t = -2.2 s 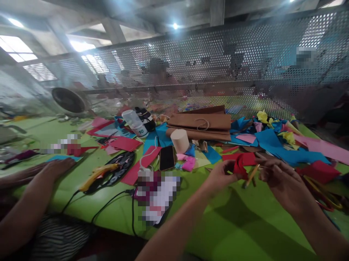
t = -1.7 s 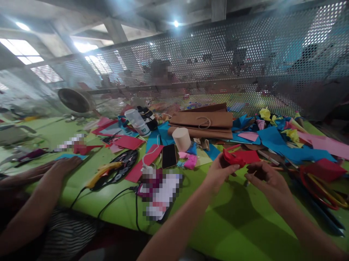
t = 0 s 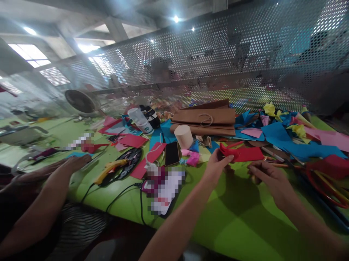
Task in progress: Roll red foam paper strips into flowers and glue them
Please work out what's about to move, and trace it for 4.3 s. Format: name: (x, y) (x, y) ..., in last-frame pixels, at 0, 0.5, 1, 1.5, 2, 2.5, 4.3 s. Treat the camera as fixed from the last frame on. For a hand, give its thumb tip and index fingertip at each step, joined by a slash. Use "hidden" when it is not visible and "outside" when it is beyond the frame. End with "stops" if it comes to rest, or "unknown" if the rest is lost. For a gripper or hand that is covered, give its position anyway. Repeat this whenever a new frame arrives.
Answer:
red foam paper flower: (228, 152) (227, 155) (228, 156) (227, 157) (220, 160) (239, 174) (267, 201)
small brown foam paper cone: (230, 172) (230, 172) (230, 172) (230, 172) (230, 172) (230, 172) (242, 169)
left hand: (236, 155)/(229, 152) (238, 158)/(231, 154) (238, 158)/(232, 155) (238, 158)/(232, 154) (236, 155)/(231, 152) (250, 173)/(246, 158) unknown
right hand: (249, 166)/(248, 169) (239, 175)/(240, 177) (250, 167)/(252, 173) (294, 172)/(294, 181) unknown

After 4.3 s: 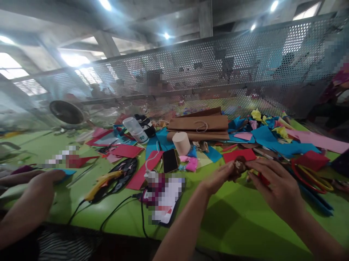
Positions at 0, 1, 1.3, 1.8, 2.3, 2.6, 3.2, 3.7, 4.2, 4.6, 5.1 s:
right hand: (252, 174)/(246, 165) (249, 172)/(245, 169) (248, 170)/(244, 168) (248, 170)/(246, 172) (243, 177)/(239, 169) (253, 174)/(246, 164) (245, 179)/(241, 171) (249, 171)/(247, 170) (247, 169)/(244, 165) (251, 164)/(249, 166) (246, 165)/(248, 168)

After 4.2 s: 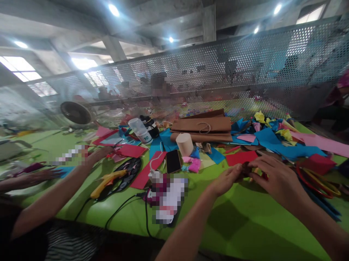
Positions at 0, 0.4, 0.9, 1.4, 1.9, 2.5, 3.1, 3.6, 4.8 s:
small brown foam paper cone: (245, 170) (244, 170) (245, 171) (241, 168) (242, 167) (241, 166) (239, 166) (237, 167) (239, 170)
left hand: (241, 164)/(251, 170) (240, 163)/(251, 166) (242, 167)/(250, 176) (237, 161)/(248, 164) (243, 164)/(246, 168) (242, 163)/(243, 167) (235, 159)/(243, 165) (232, 156)/(243, 165) (237, 160)/(241, 174)
right hand: (250, 171)/(248, 167) (255, 166)/(253, 168) (250, 167)/(251, 170) (248, 177)/(242, 167) (246, 181)/(240, 171) (246, 178)/(243, 167) (249, 177)/(243, 165) (245, 180)/(241, 165) (245, 168)/(240, 171)

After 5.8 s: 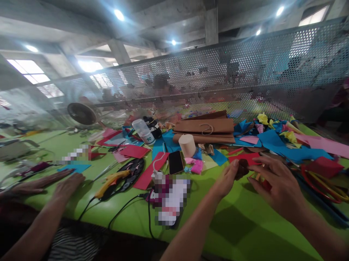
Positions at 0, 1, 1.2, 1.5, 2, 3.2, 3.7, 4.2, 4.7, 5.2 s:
red foam paper flower: (266, 185) (266, 185) (266, 185) (266, 185) (266, 169) (261, 160) (262, 161) (258, 159) (260, 160) (261, 158)
small brown foam paper cone: (242, 168) (241, 167) (238, 166) (236, 165) (239, 167) (244, 173) (249, 178) (246, 176) (247, 176) (247, 179)
left hand: (238, 160)/(248, 168) (238, 159)/(247, 167) (235, 159)/(243, 165) (253, 181)/(241, 163) (256, 180)/(245, 170) (253, 181)/(249, 171) (269, 193)/(260, 173) (258, 189)/(253, 173) (255, 190)/(252, 174) (255, 175)/(250, 174)
right hand: (251, 177)/(248, 168) (249, 180)/(243, 170) (270, 166)/(265, 158) (279, 173)/(272, 166) (268, 173)/(270, 176) (259, 169)/(260, 170) (256, 169)/(256, 172) (256, 174)/(253, 170) (253, 173)/(254, 174) (254, 173)/(255, 176)

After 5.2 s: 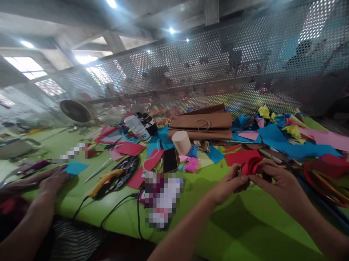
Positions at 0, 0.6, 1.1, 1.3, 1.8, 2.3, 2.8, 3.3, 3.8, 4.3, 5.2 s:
red foam paper flower: (251, 167) (249, 165) (249, 168) (247, 165) (245, 163) (245, 169) (242, 167) (246, 169) (241, 166) (241, 166) (244, 167)
left hand: (250, 178)/(245, 175) (245, 170)/(248, 168) (244, 171)/(248, 171) (244, 169)/(246, 176) (246, 172)/(243, 164) (250, 176)/(247, 173) (246, 172)/(247, 168) (249, 174)/(250, 169) (244, 169)/(239, 160) (243, 169)/(238, 160) (246, 173)/(247, 166)
right hand: (249, 175)/(250, 178) (251, 174)/(248, 177) (252, 179)/(251, 183) (255, 178)/(251, 174) (248, 176)/(244, 177) (246, 179)/(248, 185) (249, 180)/(247, 179) (251, 178)/(247, 180) (253, 178)/(249, 177) (252, 177)/(248, 177) (248, 181)/(245, 182)

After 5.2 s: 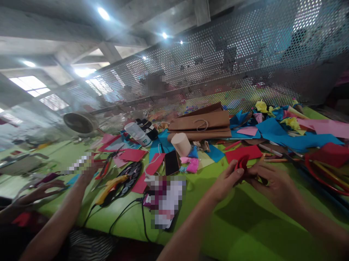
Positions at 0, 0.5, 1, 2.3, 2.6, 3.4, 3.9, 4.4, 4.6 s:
red foam paper flower: (242, 164) (242, 164) (242, 164) (246, 166) stops
right hand: (248, 177)/(244, 178) (249, 177)/(246, 179) (249, 176)/(251, 177) stops

